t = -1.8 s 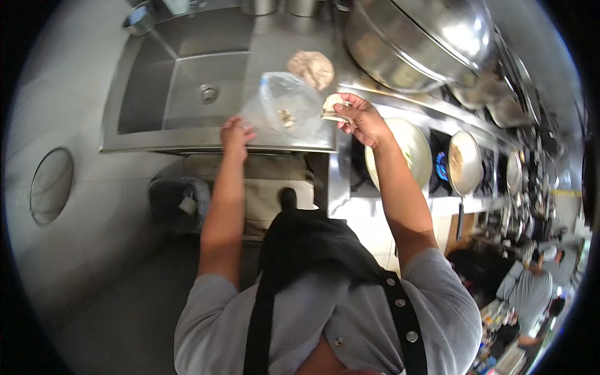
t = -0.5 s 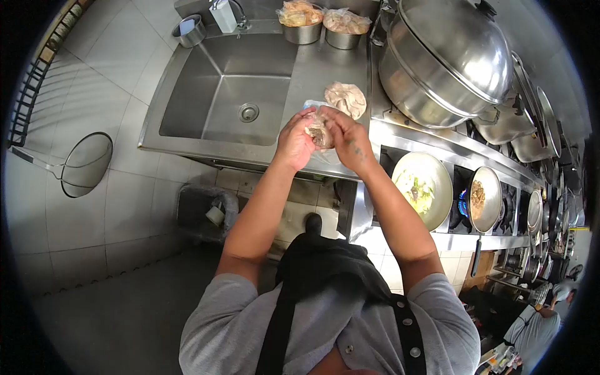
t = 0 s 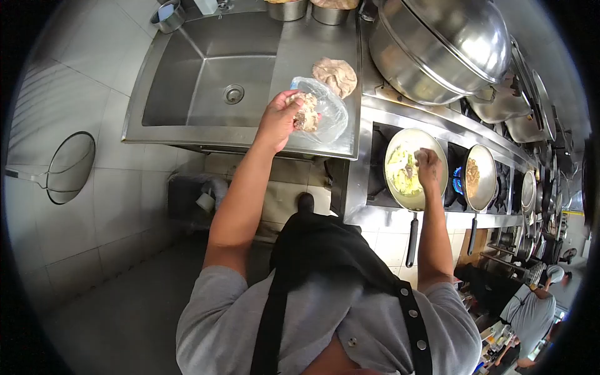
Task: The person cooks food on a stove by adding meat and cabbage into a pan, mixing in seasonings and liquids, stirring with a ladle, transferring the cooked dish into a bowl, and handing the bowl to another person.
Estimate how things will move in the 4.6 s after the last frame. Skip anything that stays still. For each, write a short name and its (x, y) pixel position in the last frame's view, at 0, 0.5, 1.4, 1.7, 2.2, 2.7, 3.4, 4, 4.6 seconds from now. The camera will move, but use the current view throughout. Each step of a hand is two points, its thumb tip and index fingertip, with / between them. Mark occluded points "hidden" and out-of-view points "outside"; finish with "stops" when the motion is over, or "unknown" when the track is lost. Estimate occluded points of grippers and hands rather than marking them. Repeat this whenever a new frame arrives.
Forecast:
chunk of pale cooked meat: (305, 112) (307, 107) (309, 101) (325, 105) (419, 170) (429, 165) (414, 152) (414, 152) (431, 155)
left hand: (300, 98)/(301, 94) (309, 93)/(308, 87) (311, 87)/(307, 87) (336, 96)/(334, 99) (422, 158)/(418, 154) (435, 163)/(433, 159) (423, 160)/(420, 154) (423, 160)/(420, 154) (436, 158)/(432, 157)
right hand: (419, 153)/(420, 150) (311, 96)/(318, 88) (319, 90)/(322, 91) (384, 103)/(383, 106) (433, 166)/(432, 158) (438, 174)/(437, 172) (444, 172)/(442, 168) (438, 172)/(437, 164) (439, 162)/(436, 161)

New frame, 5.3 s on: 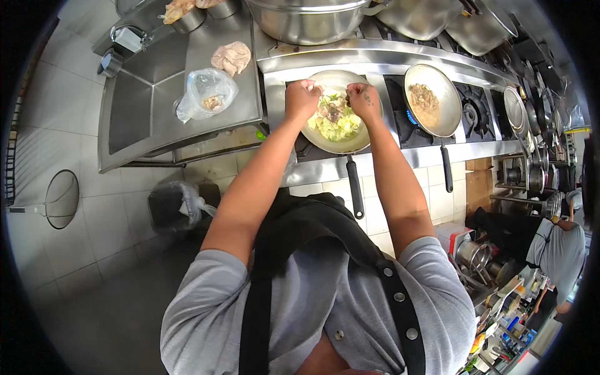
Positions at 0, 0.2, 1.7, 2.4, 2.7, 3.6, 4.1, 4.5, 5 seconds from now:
container lined with clear plastic bag: (208, 93) (208, 93) (208, 93) (208, 93) (208, 93) (207, 104) (194, 105) (210, 88) (127, 155)
small strip of pale meat: hidden hidden hidden (227, 81) (318, 95) hidden hidden hidden hidden
left hand: (320, 86)/(313, 83) (327, 91)/(318, 84) (185, 121)/(177, 112) (179, 110)/(174, 104) (175, 105)/(173, 101) (186, 102)/(189, 104) (183, 115)/(169, 93) (195, 99)/(193, 90) (123, 176)/(121, 169)
right hand: (350, 86)/(349, 89) (356, 83)/(357, 82) (217, 107)/(221, 104) (224, 88)/(229, 84) (311, 98)/(321, 90) (212, 110)/(220, 108) (214, 111)/(214, 111) (240, 93)/(239, 91) (320, 88)/(320, 82)

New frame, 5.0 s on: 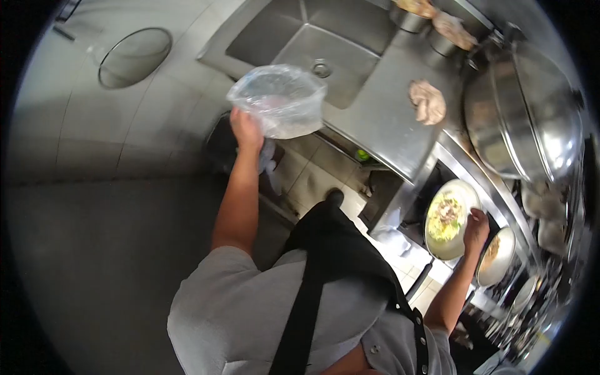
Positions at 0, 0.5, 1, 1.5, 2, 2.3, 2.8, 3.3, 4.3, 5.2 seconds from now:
blue cloth: hidden hidden (339, 361) (345, 365) (362, 372) hidden hidden hidden hidden hidden
left hand: (248, 112)/(250, 101) (233, 142)/(233, 145) (403, 257)/(402, 245) (389, 349)/(396, 343) outside outside (465, 314)/(469, 307) (393, 327)/(391, 322) (371, 331)/(368, 328) (403, 306)/(399, 288)
right hand: (471, 216)/(474, 210) (476, 291)/(474, 295) (334, 338)/(328, 342) (353, 357)/(351, 353) (358, 369)/(356, 364) (396, 361)/(391, 356) (542, 304)/(550, 297) (570, 215)/(569, 211) unknown

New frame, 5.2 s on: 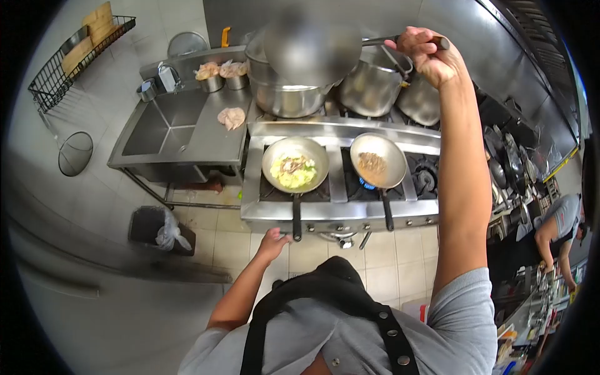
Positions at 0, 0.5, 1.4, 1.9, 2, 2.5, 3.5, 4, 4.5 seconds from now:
long steel ladle with wooden grip: (373, 42) (284, 188) (319, 196) (308, 186) (312, 184) (293, 201) (299, 203) (336, 245) (416, 317)
left hand: (290, 237)/(278, 230) (294, 242)/(288, 238) (304, 223)/(304, 230) (303, 222)/(300, 230) (302, 223)/(301, 230) (300, 236)/(299, 237) (292, 240)/(294, 241) (332, 261)/(340, 250) (380, 329)/(377, 325)
right hand: (415, 31)/(389, 40) (316, 202)/(310, 203) (323, 234)/(323, 236) (325, 230)/(327, 229) (327, 228)/(330, 226) (311, 229)/(308, 229) (313, 258)/(318, 246) (319, 279)/(331, 265) outside

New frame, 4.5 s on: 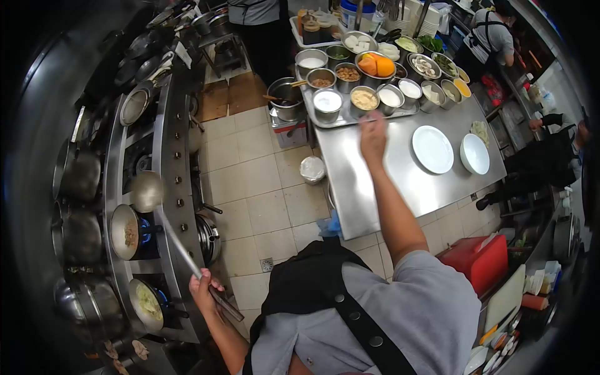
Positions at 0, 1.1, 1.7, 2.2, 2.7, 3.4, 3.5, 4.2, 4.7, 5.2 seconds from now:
long steel ladle with wooden grip: (178, 246) (261, 222) (321, 203) (330, 192) (322, 197) (322, 198) (320, 197) (243, 226) (237, 241) (226, 243)
small metal spoon: hidden (410, 88) (408, 95) (414, 94) (406, 92) (412, 96) (403, 106) (402, 89) (402, 79) (406, 89)
left hand: (206, 271)/(205, 272) (296, 256)/(292, 253) (352, 215)/(346, 212) (359, 201)/(358, 198) (351, 210)/(348, 207) (351, 209)/(348, 207) (347, 212)/(343, 212) (291, 254)/(290, 264) (272, 264)/(273, 269) (253, 252)/(255, 257)
right hand: (365, 120)/(371, 113) (416, 86)/(410, 87) (417, 92)/(410, 93) (419, 92)/(411, 95) (412, 88)/(406, 91) (422, 93)/(415, 95) (410, 101)/(404, 103) (396, 85)/(395, 88) (398, 84)/(398, 88) (331, 193)/(330, 189)

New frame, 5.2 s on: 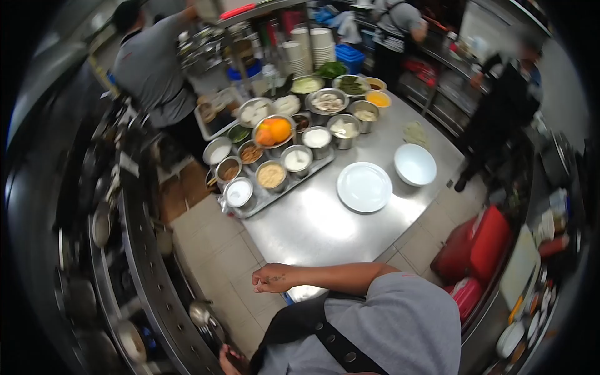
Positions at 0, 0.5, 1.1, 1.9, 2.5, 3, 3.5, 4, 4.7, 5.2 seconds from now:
long steel ladle with wooden grip: (214, 336) (198, 332) outside outside outside outside stops
left hand: (224, 345)/(227, 348) (202, 343)/(206, 340) outside outside outside outside outside (253, 366)/(259, 366) (148, 337)/(151, 334) (150, 341)/(151, 338)
right hand: (257, 289)/(258, 282) (220, 356)/(218, 354) outside outside outside outside/(186, 374) (83, 357)/(76, 348) (66, 337)/(68, 337) (135, 318)/(130, 316) (119, 297)/(115, 301)

